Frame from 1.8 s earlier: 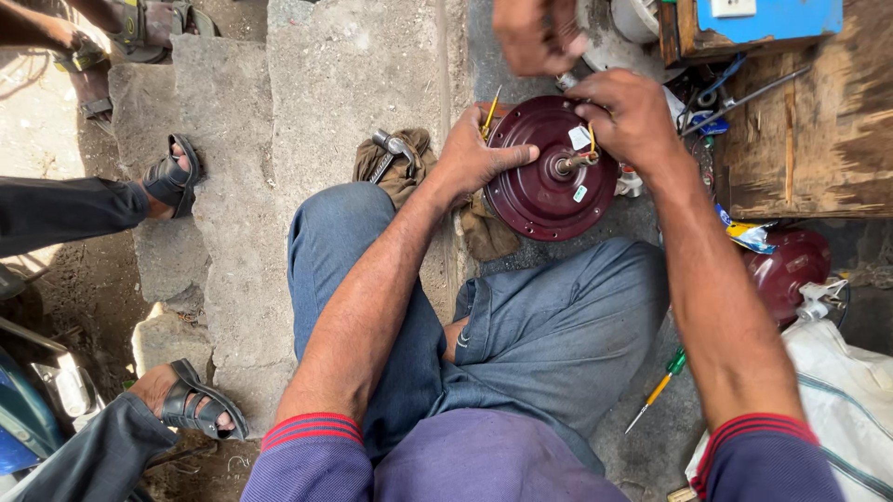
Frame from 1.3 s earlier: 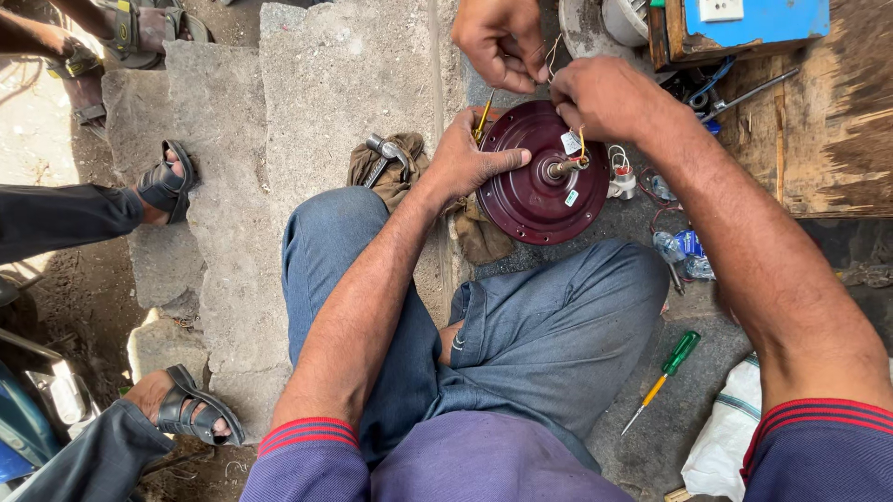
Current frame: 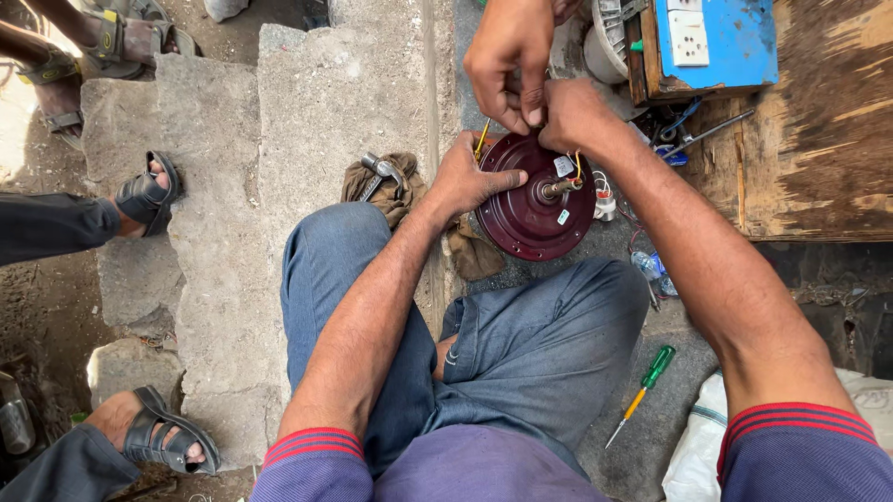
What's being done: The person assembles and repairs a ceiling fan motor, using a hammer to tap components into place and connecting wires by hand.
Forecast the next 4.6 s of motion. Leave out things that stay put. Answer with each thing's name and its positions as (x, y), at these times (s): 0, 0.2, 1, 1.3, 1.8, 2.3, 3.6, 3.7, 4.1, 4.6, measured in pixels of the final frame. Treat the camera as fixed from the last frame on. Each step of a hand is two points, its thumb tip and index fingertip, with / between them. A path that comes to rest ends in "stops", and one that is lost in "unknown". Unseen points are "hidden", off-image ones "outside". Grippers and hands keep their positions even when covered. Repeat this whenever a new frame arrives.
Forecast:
right hand: (550, 132)/(542, 113) (548, 136)/(545, 108) (558, 142)/(551, 118) (557, 140)/(549, 122) (584, 143)/(588, 126) (562, 187)/(560, 181) (561, 134)/(563, 108) (563, 131)/(564, 109) (557, 132)/(558, 116) (544, 134)/(550, 127)

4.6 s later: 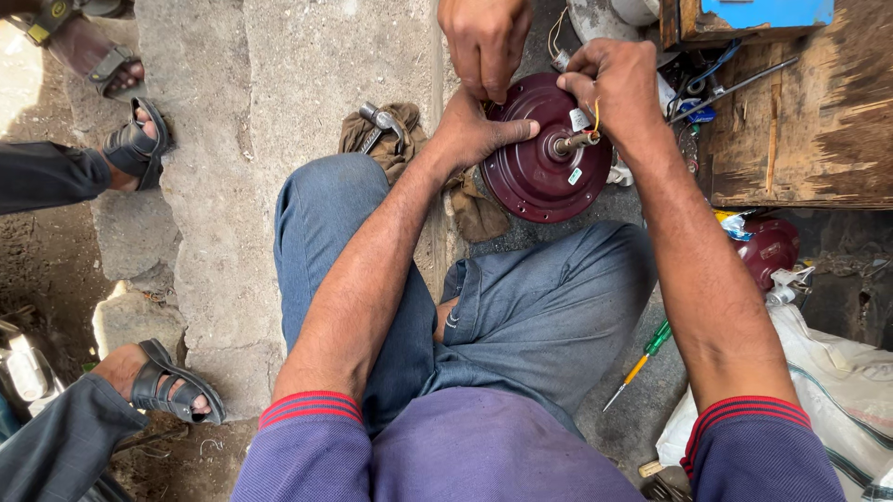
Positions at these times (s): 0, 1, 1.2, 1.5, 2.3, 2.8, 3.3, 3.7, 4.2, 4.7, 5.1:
small yellow screwdriver: hidden hidden hidden (436, 137) (420, 195) (411, 231) stops
left hand: (537, 128)/(513, 95) (537, 134)/(519, 121) (538, 162)/(506, 138) (452, 133)/(441, 132) (546, 222)/(516, 176) (533, 193)/(519, 173) stops
right hand: (563, 80)/(571, 72) (568, 74)/(585, 83) (565, 73)/(584, 83) (567, 83)/(591, 89) (583, 84)/(595, 82) (581, 85)/(592, 80) (574, 80)/(600, 89) (581, 82)/(603, 88) (582, 72)/(604, 85) (590, 83)/(590, 78) (588, 86)/(590, 80)

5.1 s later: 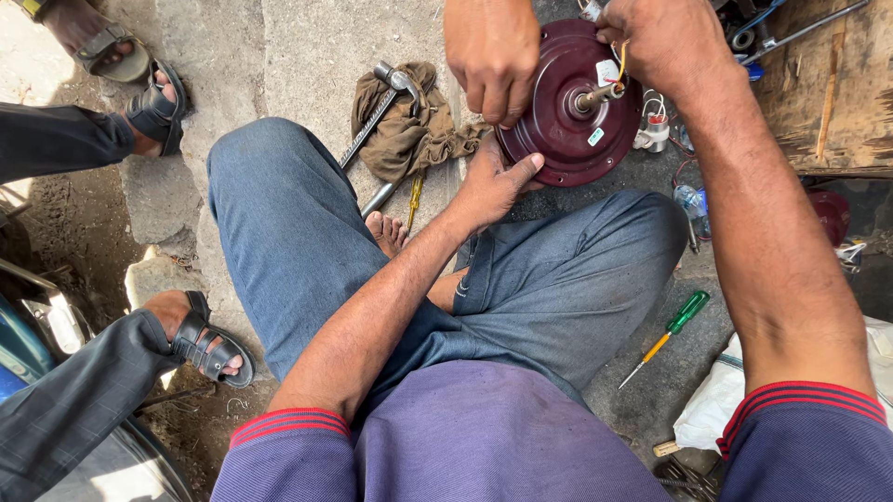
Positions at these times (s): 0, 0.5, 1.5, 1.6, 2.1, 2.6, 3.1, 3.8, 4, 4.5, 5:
right hand: (607, 38)/(609, 31) (612, 35)/(609, 27) (602, 37)/(616, 39) (603, 38)/(616, 39) (608, 35)/(615, 31) (600, 26)/(630, 43) (611, 44)/(617, 33) (599, 21)/(626, 31) (599, 29)/(623, 34) (601, 31)/(627, 31) (607, 27)/(626, 30)

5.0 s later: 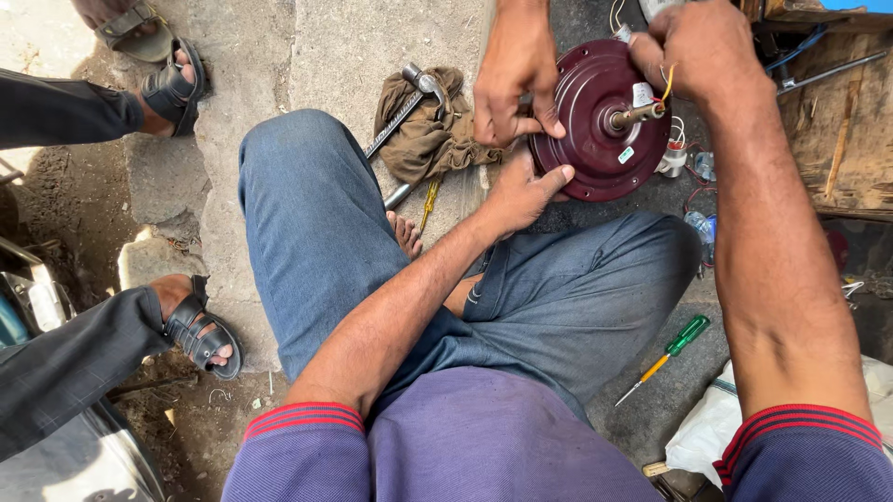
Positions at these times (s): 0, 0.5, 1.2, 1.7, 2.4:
maroon ceiling fan motor with shaft and wires: (597, 120) (597, 126) (588, 125) (583, 105) (590, 106)
left hand: (567, 169)/(559, 151) (564, 172)/(559, 148) (512, 193)/(507, 165) (517, 67)/(516, 50) (470, 115)/(477, 116)
right hand: (643, 47)/(660, 52) (664, 35)/(673, 44) (639, 117)/(626, 104) (678, 90)/(644, 88) (637, 93)/(623, 80)

